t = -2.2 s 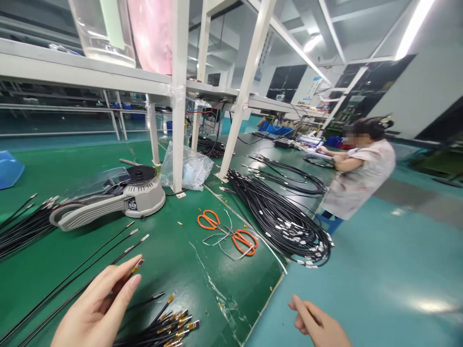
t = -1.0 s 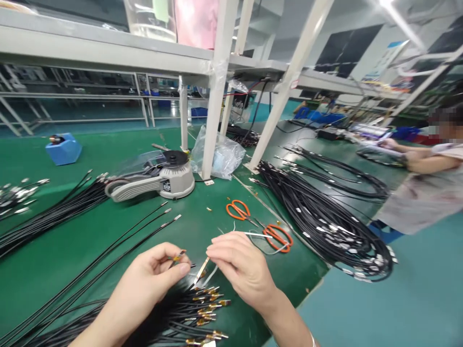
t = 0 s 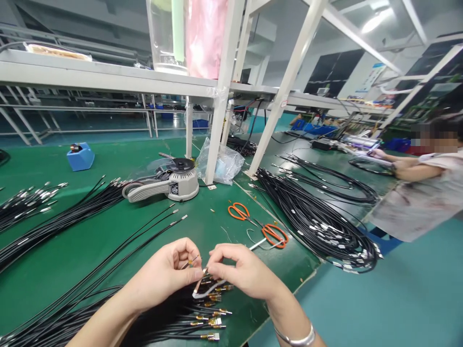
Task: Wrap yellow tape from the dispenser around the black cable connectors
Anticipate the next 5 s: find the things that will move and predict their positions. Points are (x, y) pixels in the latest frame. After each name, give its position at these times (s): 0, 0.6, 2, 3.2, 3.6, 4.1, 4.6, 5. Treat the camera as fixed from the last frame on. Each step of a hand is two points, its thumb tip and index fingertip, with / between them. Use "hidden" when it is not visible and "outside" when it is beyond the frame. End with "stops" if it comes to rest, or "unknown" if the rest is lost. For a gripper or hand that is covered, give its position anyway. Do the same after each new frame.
black cable with metal connector: (193, 264) (190, 252) (191, 254) (196, 254) stops
thin white strip: (216, 285) (219, 270) (216, 288) (202, 272) (197, 273) (191, 275) hidden hidden
left hand: (207, 269)/(197, 266) (204, 256)/(197, 249) (204, 256)/(203, 260) (198, 260)/(200, 245) (189, 264)/(192, 268) (185, 268)/(197, 269) (187, 266)/(197, 264) (186, 261)/(195, 264)
right hand: (208, 266)/(208, 273) (214, 267)/(207, 246) (206, 261)/(207, 255) (203, 266)/(202, 275) (196, 267)/(197, 281) (192, 262)/(193, 275) (193, 259)/(193, 272) (192, 260)/(191, 271)

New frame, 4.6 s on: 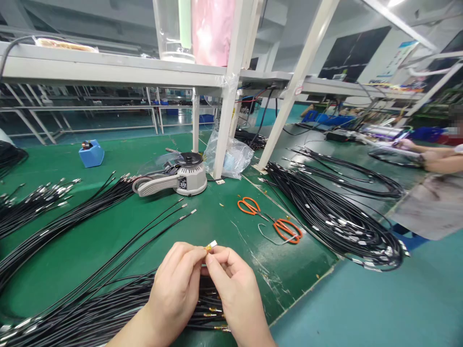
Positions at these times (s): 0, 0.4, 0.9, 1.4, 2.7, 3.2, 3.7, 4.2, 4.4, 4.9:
black cable with metal connector: (210, 248) (208, 246) (209, 249) (209, 249) (207, 249) (204, 248) (205, 247) (203, 254) (200, 258) (214, 258)
thin white strip: hidden hidden hidden hidden hidden (264, 318) (262, 305) (253, 298) (249, 296) (241, 290)
left hand: (200, 259)/(210, 257) (199, 254)/(208, 257) (197, 258)/(206, 263) (195, 260)/(209, 255) (199, 253)/(200, 264) (204, 251)/(202, 264) (203, 249)/(202, 270) (200, 254)/(193, 281) (200, 256)/(190, 282) (211, 265)/(214, 265)
right hand: (207, 252)/(206, 265) (205, 253)/(204, 264) (204, 258)/(205, 269) (204, 256)/(203, 266) (206, 257)/(202, 262) (205, 253)/(204, 262) (204, 250)/(204, 260) (201, 256)/(202, 263) (199, 261)/(202, 266) (233, 247)/(228, 249)

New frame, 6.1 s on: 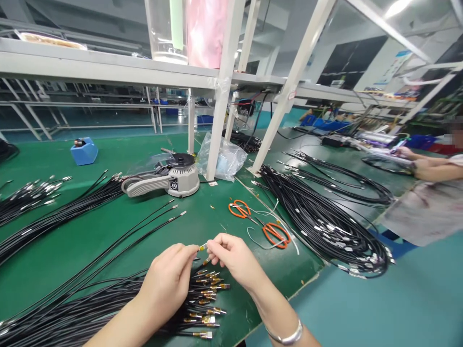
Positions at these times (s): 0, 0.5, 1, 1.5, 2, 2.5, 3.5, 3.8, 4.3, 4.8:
black cable with metal connector: (203, 248) (203, 257) hidden hidden hidden hidden hidden hidden hidden hidden
black cable with metal connector: (171, 219) (171, 219) (173, 218) (168, 216) (168, 220) (173, 228) (172, 232) stops
left hand: (194, 255)/(202, 252) (193, 264)/(206, 262) (174, 219)/(176, 216) (169, 216)/(171, 216) (166, 226)/(169, 225) (168, 239)/(174, 240) (162, 246)/(177, 238) (162, 247)/(177, 239) (161, 245)/(176, 235) (164, 240)/(172, 233)
right hand: (206, 241)/(209, 254) (205, 250)/(209, 263) (224, 257)/(226, 272) (207, 164)/(204, 168) (197, 155)/(195, 157) (181, 254)/(176, 243) (180, 256)/(172, 242) (178, 254)/(173, 236) (177, 254)/(172, 237) (177, 255)/(172, 242)

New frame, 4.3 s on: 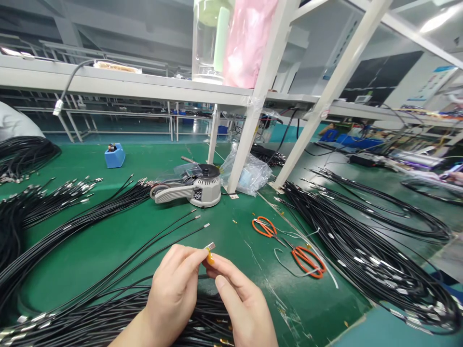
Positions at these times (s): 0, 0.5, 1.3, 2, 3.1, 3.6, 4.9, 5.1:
black cable with metal connector: (210, 248) (210, 248) (217, 256) (218, 258) (220, 272) (222, 261) hidden hidden
piece of yellow tape: (210, 258) (208, 254) (210, 258) (209, 259) (210, 272) (214, 260) hidden hidden
left hand: (196, 260)/(214, 252) (197, 255)/(205, 248) (205, 258)/(208, 264) (208, 256)/(203, 271) (213, 270)/(203, 294) (216, 263)/(215, 279) (224, 293)/(214, 302) (202, 236)/(207, 235)
right hand: (215, 273)/(208, 252) (215, 274)/(205, 258) (213, 260)/(210, 268) (214, 263)/(211, 271) (212, 271)/(216, 272) (222, 258)/(213, 261) unknown

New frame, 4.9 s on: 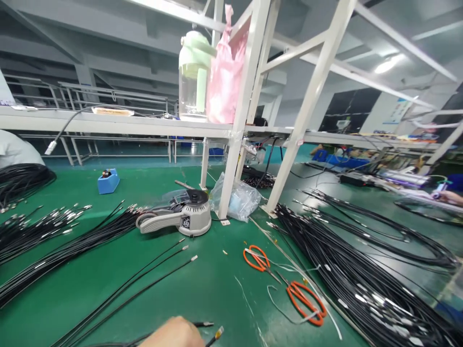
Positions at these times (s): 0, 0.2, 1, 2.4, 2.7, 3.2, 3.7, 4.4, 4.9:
black cable with metal connector: (194, 258) (193, 258) (195, 248) (203, 313) (205, 306) (202, 307) (203, 312) (203, 316) (204, 325)
piece of yellow tape: hidden hidden (218, 224) (204, 323) (205, 320) (200, 307) (199, 310) (197, 313) (199, 322)
left hand: outside (187, 271)/(192, 270) (190, 256)/(195, 254) (184, 324)/(207, 317) (185, 324)/(205, 306) (189, 319)/(198, 309) (192, 315)/(195, 327) (195, 311)/(189, 337) (199, 323)/outside

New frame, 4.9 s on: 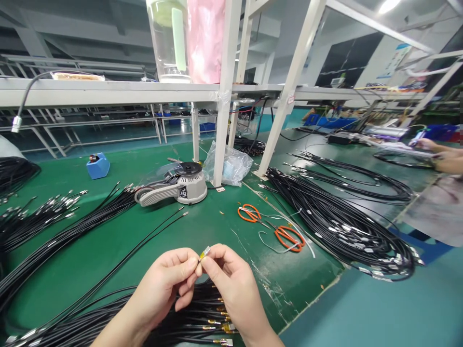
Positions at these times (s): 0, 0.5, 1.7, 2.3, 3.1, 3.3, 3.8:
black cable with metal connector: (184, 213) (184, 213) (185, 212) (191, 215) (204, 235) stops
piece of yellow tape: hidden hidden hidden (206, 166) (205, 248) stops
left hand: (201, 256)/(198, 277) (206, 260)/(201, 280) (183, 217)/(187, 218) (190, 219)/(195, 220) (198, 247)/(205, 245) (198, 249)/(204, 245) (191, 251)/(208, 246)

